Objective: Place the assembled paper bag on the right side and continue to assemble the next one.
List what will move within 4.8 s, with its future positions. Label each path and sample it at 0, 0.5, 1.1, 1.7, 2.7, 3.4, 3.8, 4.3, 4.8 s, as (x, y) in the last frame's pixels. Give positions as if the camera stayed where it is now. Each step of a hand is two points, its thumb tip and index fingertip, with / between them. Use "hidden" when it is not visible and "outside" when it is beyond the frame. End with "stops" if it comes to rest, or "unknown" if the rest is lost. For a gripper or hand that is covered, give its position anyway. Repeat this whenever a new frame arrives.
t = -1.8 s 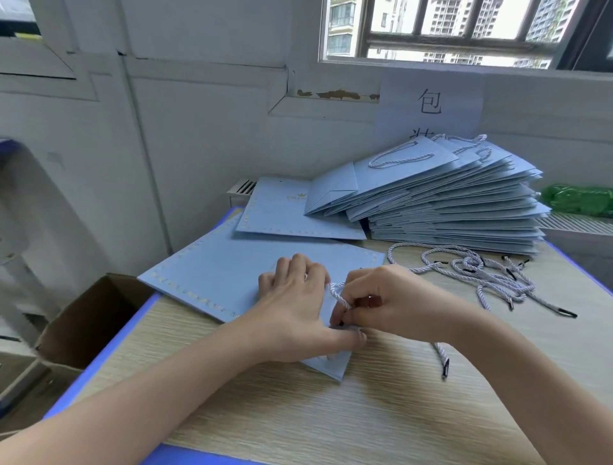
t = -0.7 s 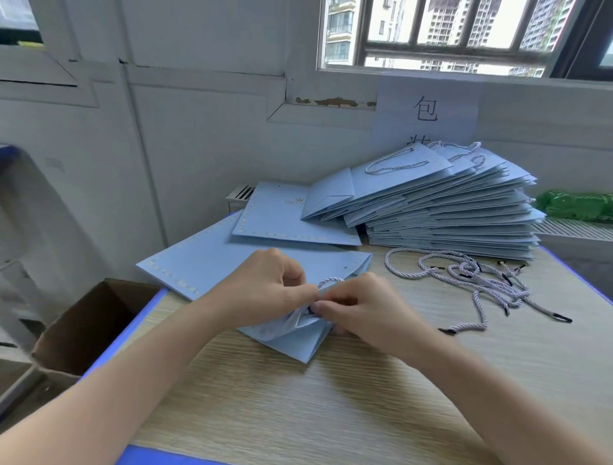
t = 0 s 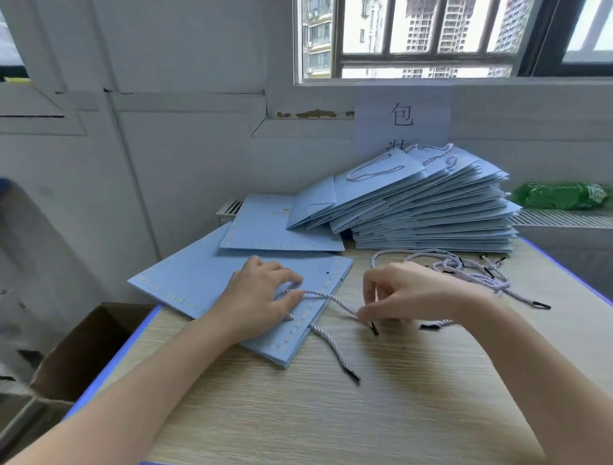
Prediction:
light blue paper bag: (244, 288) (244, 316) (243, 315) (242, 316) (233, 291) (241, 288) (231, 251) (270, 287) (247, 316)
white cord with black tips: (311, 294) (326, 283) (327, 285) (326, 286) (315, 282) (324, 303) (332, 245) (379, 275) (337, 350)
white cord with black tips: (393, 254) hidden hidden hidden hidden hidden hidden hidden (378, 277)
left hand: (308, 286)/(309, 272) (363, 326)/(325, 288) (353, 336)/(323, 298) (353, 331)/(324, 295) (336, 289)/(321, 284) (308, 379)/(335, 285) (331, 244)/(316, 243) (335, 269)/(332, 258) (378, 351)/(340, 296)
right hand: (351, 314)/(366, 309) (352, 274)/(359, 278) (333, 280)/(340, 281) (331, 286)/(337, 281) (345, 282)/(357, 288) (369, 283)/(342, 282) (341, 261)/(332, 250) (369, 238)/(369, 262) (374, 277)/(369, 281)

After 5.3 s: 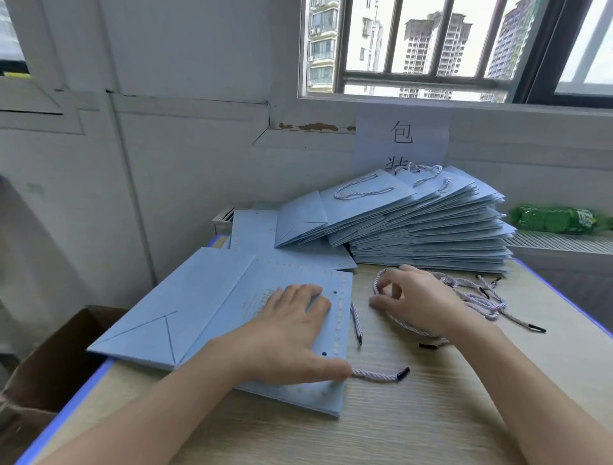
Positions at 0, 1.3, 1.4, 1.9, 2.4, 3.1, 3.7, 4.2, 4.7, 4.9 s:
light blue paper bag: (239, 321) (247, 292) (247, 292) (246, 293) (248, 290) (248, 288) (249, 285) (248, 283) (246, 283) (228, 282)
white cord with black tips: (391, 312) (412, 344) (356, 306) (324, 319) (322, 322) (428, 324) (309, 295) (307, 289) (368, 348) (311, 305)
left hand: (350, 361)/(335, 300) (317, 360)/(309, 293) (318, 360)/(308, 292) (317, 361)/(305, 311) (316, 358)/(307, 311) (313, 345)/(309, 310) (301, 315)/(296, 299) (295, 295)/(288, 308) (313, 308)/(298, 295) (293, 303)/(274, 292)
right hand: (366, 293)/(376, 290) (336, 300)/(337, 299) (318, 309)/(312, 309) (292, 322)/(284, 326) (292, 327)/(279, 328) (308, 314)/(288, 335) (294, 322)/(302, 338) (280, 313)/(293, 336) (332, 318)/(339, 325) (377, 290)/(385, 300)

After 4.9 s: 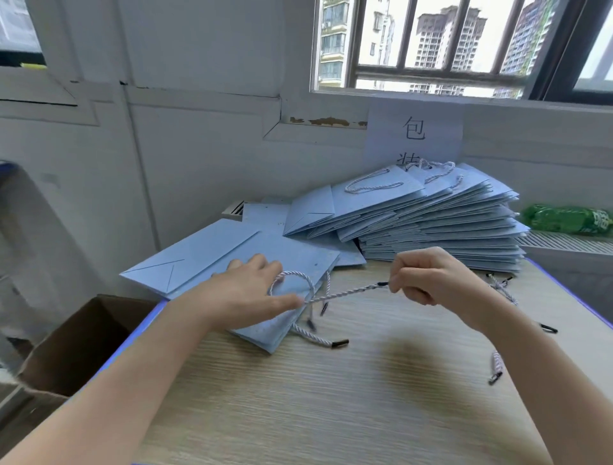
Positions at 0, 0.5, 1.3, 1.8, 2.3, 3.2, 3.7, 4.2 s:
light blue paper bag: (239, 273) (247, 284) (257, 305) (258, 305) (258, 304) (254, 290) (270, 263) (271, 260)
white cord with black tips: (311, 337) (311, 337) (311, 337) (311, 337) (311, 337) (311, 337) (311, 337) (334, 344)
white cord with black tips: (321, 298) (319, 328) (340, 290) (334, 294) (332, 299) (330, 274) (323, 268) (339, 260)
left hand: (303, 296)/(284, 285) (319, 288)/(310, 272) (360, 348)/(328, 304) (350, 332)/(329, 301) (348, 326)/(332, 303) (329, 286)/(308, 297) (322, 277)/(308, 286) (339, 275)/(325, 284)
right hand: (388, 285)/(396, 296) (323, 310)/(336, 312) (355, 284)/(350, 280) (337, 293)/(346, 290) (336, 298)/(343, 290) (346, 285)/(348, 281) (394, 247)/(403, 273) (320, 282)/(315, 293)

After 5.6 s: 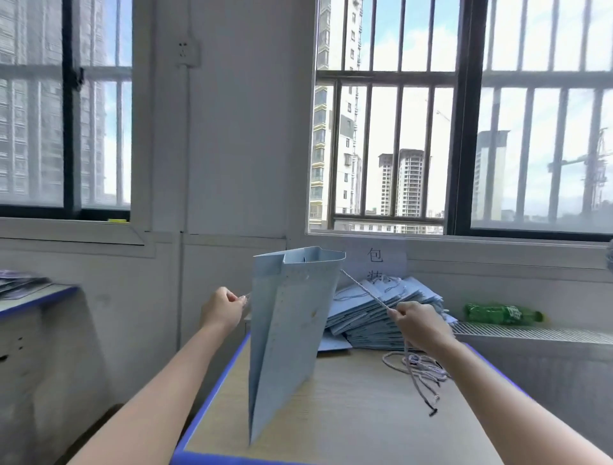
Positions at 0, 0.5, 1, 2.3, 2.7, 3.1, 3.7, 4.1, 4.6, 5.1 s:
light blue paper bag: (287, 331) (290, 332) (292, 342) (310, 340) (355, 373) (345, 363) (322, 294) (333, 307) (318, 313) (313, 310)
white cord with black tips: (375, 297) (370, 293) (319, 303) (312, 313) (336, 324) (320, 284) (339, 287) (366, 307) (348, 311) (342, 312)
white cord with black tips: (245, 302) (252, 301) (284, 289) hidden hidden hidden (299, 287) (299, 315) (279, 314) (279, 316)
left hand: (240, 298)/(236, 305) (245, 300)/(239, 309) (328, 258)/(327, 246) (289, 257)/(286, 276) (295, 285)/(309, 294) (289, 269)/(308, 277) (321, 339)/(323, 317) (322, 338)/(331, 332) (310, 347)/(300, 340) (308, 352)/(303, 354)
right hand: (390, 307)/(401, 327) (380, 299)/(379, 318) (323, 272)/(322, 272) (334, 317)/(332, 322) (319, 290)/(319, 292) (319, 286)/(317, 291) (322, 327)/(312, 328) (326, 323)/(321, 334) (326, 350)/(320, 345) (320, 343)/(326, 343)

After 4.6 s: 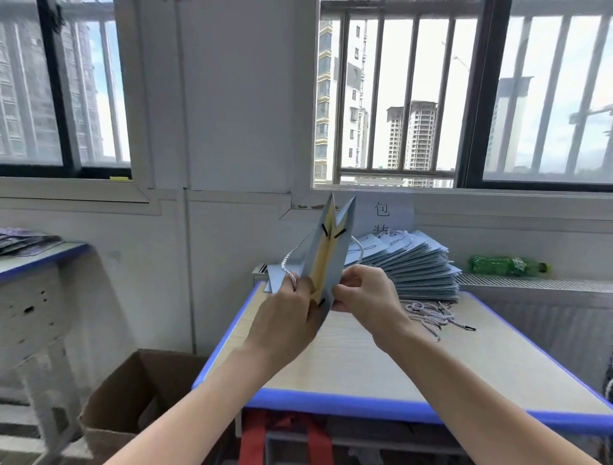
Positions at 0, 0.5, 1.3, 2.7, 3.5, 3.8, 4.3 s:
light blue paper bag: (326, 259) (321, 256) (327, 257) (321, 259) (318, 307) (331, 350) (345, 385)
white cord with black tips: (359, 249) (354, 249) (359, 251) (325, 250) (383, 297) hidden hidden
white cord with black tips: (287, 261) (287, 263) (290, 265) hidden (338, 267) (344, 320) (345, 379)
left hand: (319, 291)/(309, 285) (316, 295)/(311, 298) (316, 292)/(306, 289) (295, 224)/(284, 192) (321, 278)/(326, 276) (310, 283)/(315, 288) (337, 317)/(332, 301)
right hand: (335, 294)/(328, 289) (329, 287)/(334, 288) (325, 279)/(335, 287) (358, 229)/(370, 238) (377, 252)/(369, 254) (396, 283)/(370, 274) (341, 320)/(334, 308)

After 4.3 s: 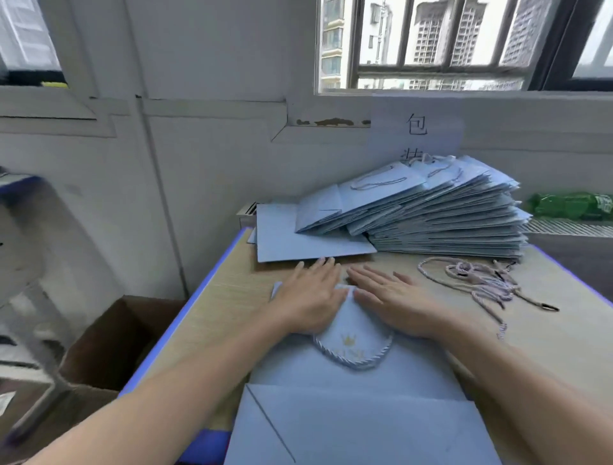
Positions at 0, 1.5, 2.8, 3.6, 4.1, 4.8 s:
light blue paper bag: (354, 383) (332, 204) (362, 190) (356, 192) stops
light blue paper bag: (292, 236) hidden (235, 219) (316, 320) (306, 296) (278, 294)
white cord with black tips: (354, 363) hidden (383, 183) stops
white cord with black tips: (436, 273) (436, 273) hidden (422, 269) (470, 262) (453, 317)
left hand: (346, 286)/(339, 260) (360, 194)/(347, 157) (188, 227)/(183, 221) (310, 261)/(304, 248) (358, 314)/(366, 275) (372, 323)/(350, 295)
right hand: (351, 290)/(342, 270) (402, 148)/(407, 124) (349, 226)/(316, 205) (400, 247)/(398, 259) (415, 272)/(400, 275) (419, 284)/(417, 287)

